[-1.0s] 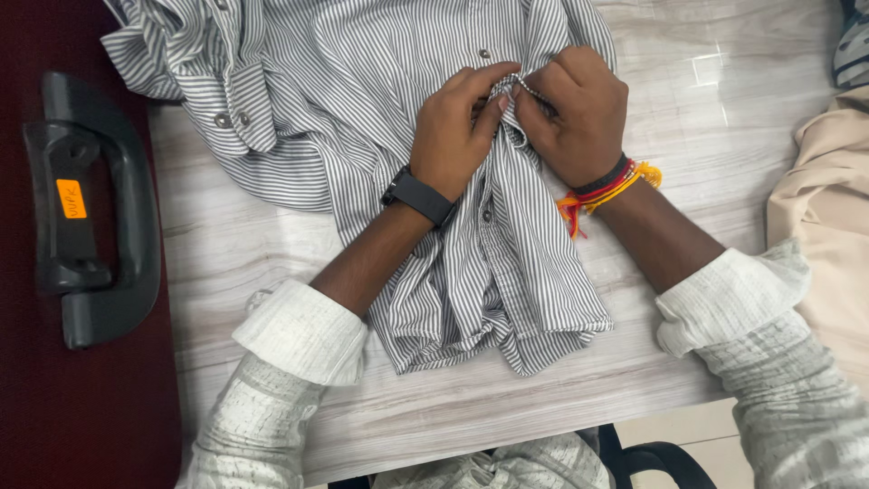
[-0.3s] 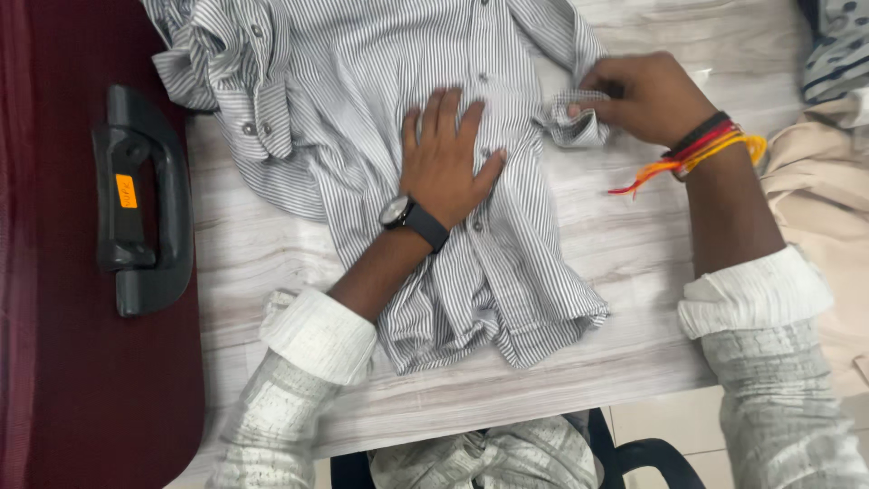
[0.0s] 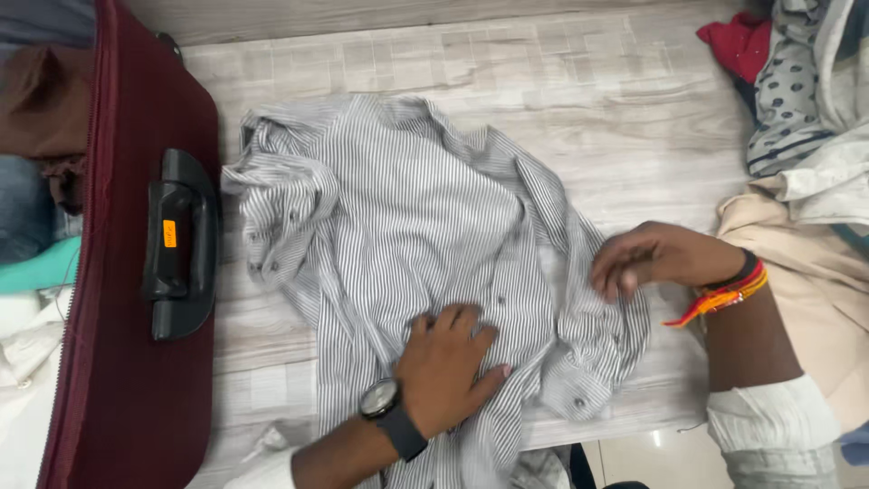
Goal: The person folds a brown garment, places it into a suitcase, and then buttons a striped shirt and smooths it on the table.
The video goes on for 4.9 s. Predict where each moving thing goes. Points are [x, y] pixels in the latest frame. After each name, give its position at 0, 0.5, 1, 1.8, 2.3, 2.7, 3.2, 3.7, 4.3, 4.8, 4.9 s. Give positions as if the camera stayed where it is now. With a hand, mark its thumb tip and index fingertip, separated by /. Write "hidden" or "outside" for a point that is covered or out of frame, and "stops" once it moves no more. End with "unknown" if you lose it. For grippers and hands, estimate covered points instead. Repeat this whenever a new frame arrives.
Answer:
grey and white striped shirt: [421, 272] [410, 273] [624, 306] [497, 89] [478, 145] [494, 173] [488, 251] [446, 227] [463, 261] [501, 195] [501, 209]
left hand: [503, 349]/[488, 312] [510, 272]/[480, 210] [630, 366]/[651, 360] unknown
right hand: [613, 268]/[594, 266] [518, 358]/[504, 343] [576, 188]/[563, 160] [603, 124]/[598, 80] [579, 229]/[590, 207] [658, 209]/[650, 181] [660, 156]/[694, 116] [748, 86]/[753, 62] [586, 130]/[585, 115] unknown

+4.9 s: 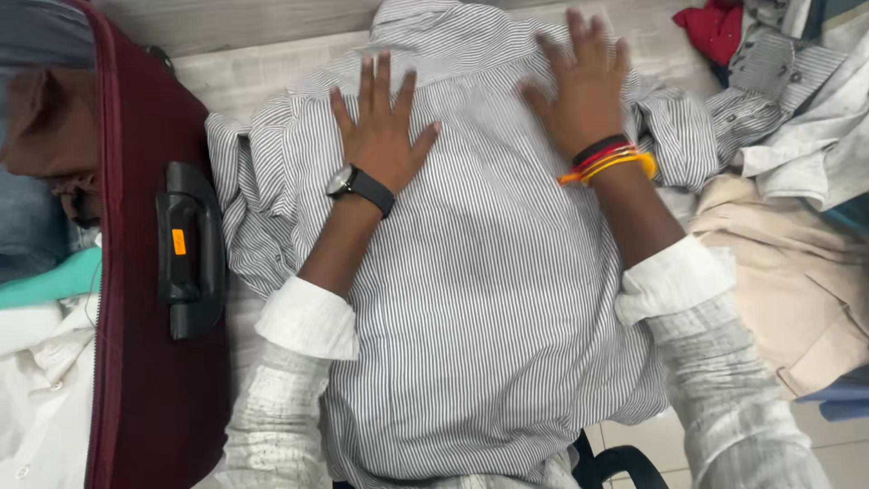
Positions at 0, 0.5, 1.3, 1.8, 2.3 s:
grey and white striped shirt: [482, 244] [471, 272] [455, 280] [476, 271] [483, 273]
left hand: [428, 124]/[397, 72] [436, 197]/[419, 152] [290, 311]/[285, 262] outside/[451, 483] [445, 488]/[427, 422]
right hand: [539, 91]/[556, 47] [503, 187]/[515, 146] [423, 169]/[408, 147] [355, 180]/[355, 137] [367, 111]/[354, 111]

